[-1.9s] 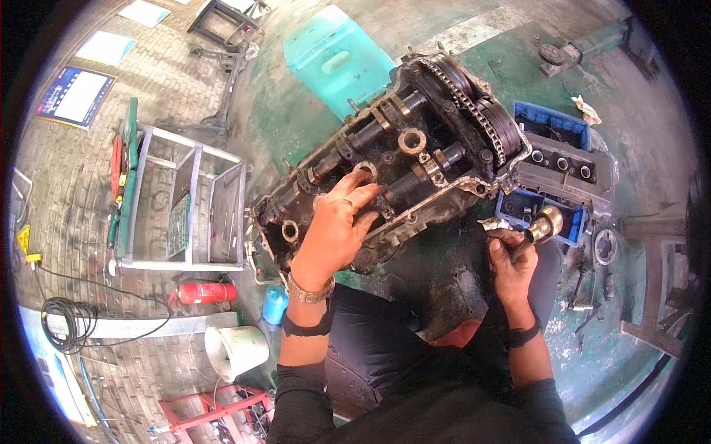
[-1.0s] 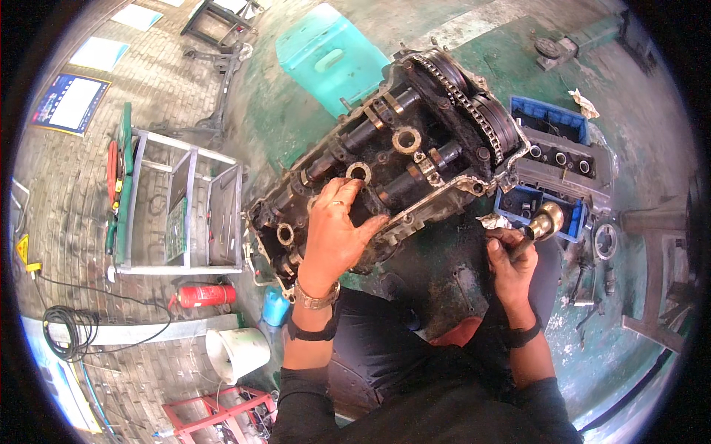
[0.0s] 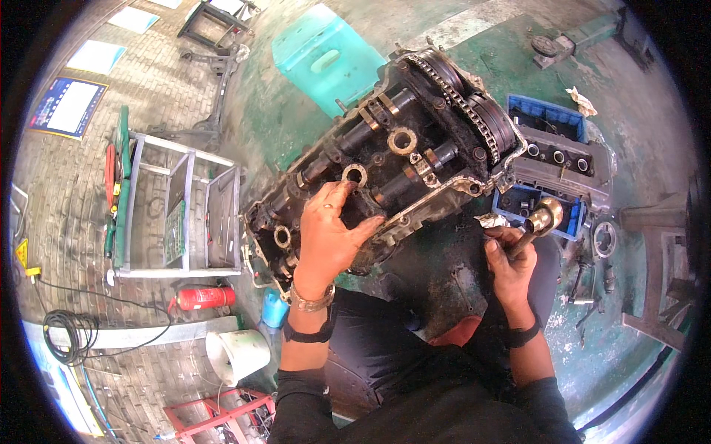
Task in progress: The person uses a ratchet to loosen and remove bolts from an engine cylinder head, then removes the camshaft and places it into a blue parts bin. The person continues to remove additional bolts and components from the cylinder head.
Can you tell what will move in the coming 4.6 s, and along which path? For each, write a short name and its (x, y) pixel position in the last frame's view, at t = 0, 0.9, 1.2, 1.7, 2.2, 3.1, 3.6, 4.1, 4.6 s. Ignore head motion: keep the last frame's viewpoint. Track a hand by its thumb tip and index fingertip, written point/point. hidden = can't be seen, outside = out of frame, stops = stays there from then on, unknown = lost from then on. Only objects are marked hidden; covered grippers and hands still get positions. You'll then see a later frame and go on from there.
metal ratchet wrench: (534, 226) (531, 221) (528, 220) (552, 232) (590, 231) (564, 249) (550, 235) (547, 227) (561, 281)
camshaft bearing cap: (366, 203) (365, 203) (366, 205) (367, 216) (470, 255) (323, 203) (327, 208) (322, 209) (320, 208)
left hand: (379, 220)/(354, 186) (376, 225)/(354, 187) (374, 222)/(354, 190) (378, 236)/(353, 196) (481, 275)/(484, 214) (338, 193)/(331, 190) (339, 197)/(332, 195) (334, 202)/(326, 196) (330, 201)/(322, 195)
right hand: (487, 241)/(490, 231) (486, 244)/(489, 238) (486, 244)/(490, 235) (456, 256)/(457, 240) (478, 275)/(483, 256) (536, 260)/(536, 263) (525, 252)/(528, 253) (525, 248)/(528, 248) (541, 291)/(540, 294)

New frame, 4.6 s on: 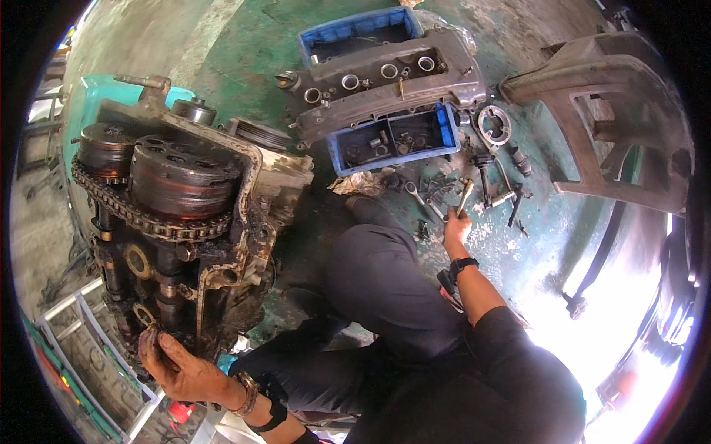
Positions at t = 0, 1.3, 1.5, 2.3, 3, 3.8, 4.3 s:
camshaft bearing cap: hidden (399, 174) (399, 173) (397, 175) (392, 188) (418, 59) (412, 61)
right hand: (450, 207)/(451, 209) (398, 190)/(390, 177) (402, 192)/(391, 182) (395, 192)/(389, 181) (393, 201)/(393, 179) (422, 67)/(418, 52) (411, 69)/(416, 61)

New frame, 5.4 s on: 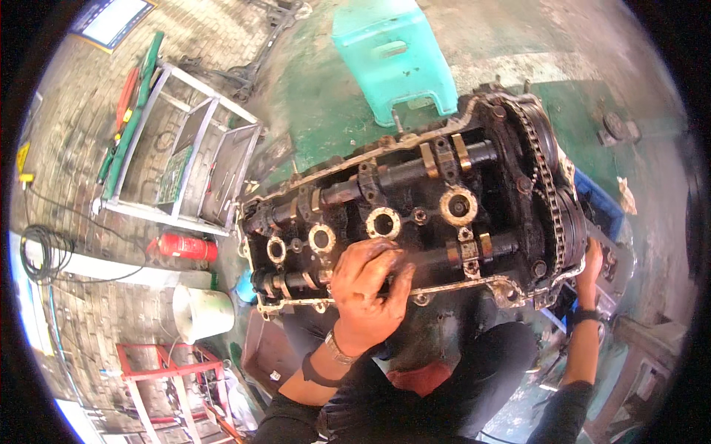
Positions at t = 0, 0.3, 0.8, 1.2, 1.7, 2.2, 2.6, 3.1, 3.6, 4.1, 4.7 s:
camshaft bearing cap: (370, 183) (370, 183) (370, 183) (372, 173) (363, 177) (288, 257) (317, 248) (315, 255) (321, 250) (319, 251) (397, 329)
camshaft bearing cap: (446, 160) (446, 160) (446, 160) (446, 160) (446, 160) (446, 160) (446, 160) (446, 160) (462, 153) (470, 189) (419, 328)
left hand: (407, 265)/(399, 254) (414, 264)/(405, 253) (374, 242)/(356, 198) (386, 201)/(368, 162) (380, 197)/(364, 157) (318, 267)/(299, 225) (344, 260)/(319, 225) (348, 261)/(319, 226) (352, 258)/(321, 222) (350, 262)/(321, 224) (404, 345)/(395, 299)
right hand: (582, 245)/(588, 237) (567, 292)/(574, 284) (527, 364)/(530, 360) (524, 366)/(525, 364) (524, 367)/(525, 365) (527, 359)/(529, 356) (558, 330)/(559, 326) (542, 194)/(541, 150) (486, 169)/(464, 128) (470, 222)/(468, 143) (414, 349)/(430, 294)

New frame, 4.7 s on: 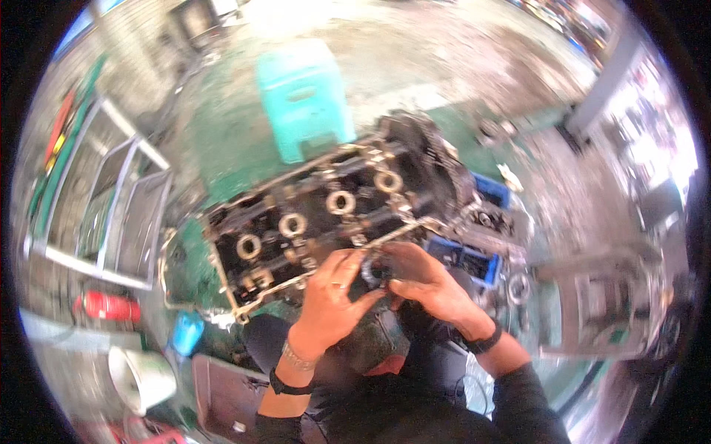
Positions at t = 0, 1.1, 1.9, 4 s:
camshaft bearing cap: (372, 273) (488, 232) hidden hidden
camshaft bearing cap: (387, 270) (488, 232) hidden hidden
left hand: (379, 292)/(363, 252) (261, 246)/(251, 240) (285, 254)/(276, 253) (308, 237)/(302, 244)
right hand: (389, 287)/(383, 248) (476, 233)/(482, 228) (450, 209)/(457, 207) (306, 205)/(284, 183)

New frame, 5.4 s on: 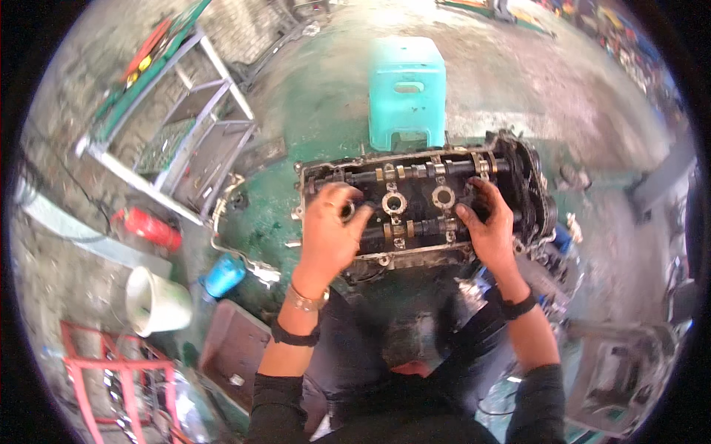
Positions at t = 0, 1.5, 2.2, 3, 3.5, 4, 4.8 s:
camshaft bearing cap: (475, 204) (466, 206) (455, 233) (435, 263) (488, 278) (567, 288) (532, 256)
camshaft bearing cap: (339, 178) (331, 178) (366, 239) (414, 262) (488, 278) (566, 289) (531, 256)
left hand: (366, 212)/(356, 195) (335, 199)/(330, 167) (374, 279)/(365, 206) (425, 289)/(425, 237) (432, 288)/(430, 229) (333, 245)/(322, 223) (319, 250)/(312, 222)
right hand: (461, 207)/(472, 181) (454, 212)/(471, 182) (451, 251)/(461, 209) (435, 282)/(434, 247) (494, 287)/(490, 255) (573, 276)/(566, 274) (529, 253)/(531, 252)

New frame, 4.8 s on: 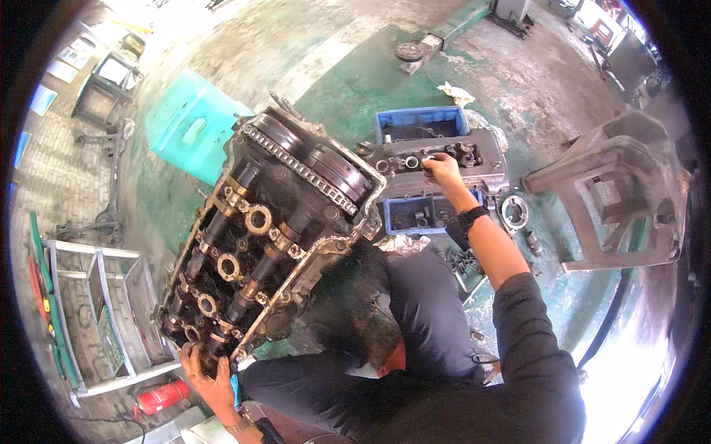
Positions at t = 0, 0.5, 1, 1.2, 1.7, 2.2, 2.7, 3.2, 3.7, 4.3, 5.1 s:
camshaft bearing cap: (429, 163) (403, 154) (397, 156) hidden hidden hidden hidden hidden hidden hidden hidden
camshaft with sprocket: (264, 266) (264, 266) (264, 266) (264, 266) (264, 266) (266, 274) (240, 309) (240, 311) (240, 313) (238, 314) (229, 325)
left hand: (221, 359)/(197, 346) (223, 361)/(197, 349) (229, 361)/(202, 351) (235, 359)/(208, 348) (239, 352)/(208, 342) (200, 361)/(193, 354) (229, 362)/(201, 353) (232, 360)/(209, 347) (239, 357)/(207, 343) (237, 358)/(207, 339) (221, 362)/(201, 345)
right hand: (423, 163)/(426, 159) (393, 160)/(402, 145) (393, 162)/(398, 151) (396, 161)/(401, 148) (405, 107)/(403, 92) (308, 164)/(298, 110) (324, 145)/(312, 104) (324, 139)/(316, 99) (330, 137)/(328, 94) (332, 134)/(337, 88) (235, 332)/(191, 313)

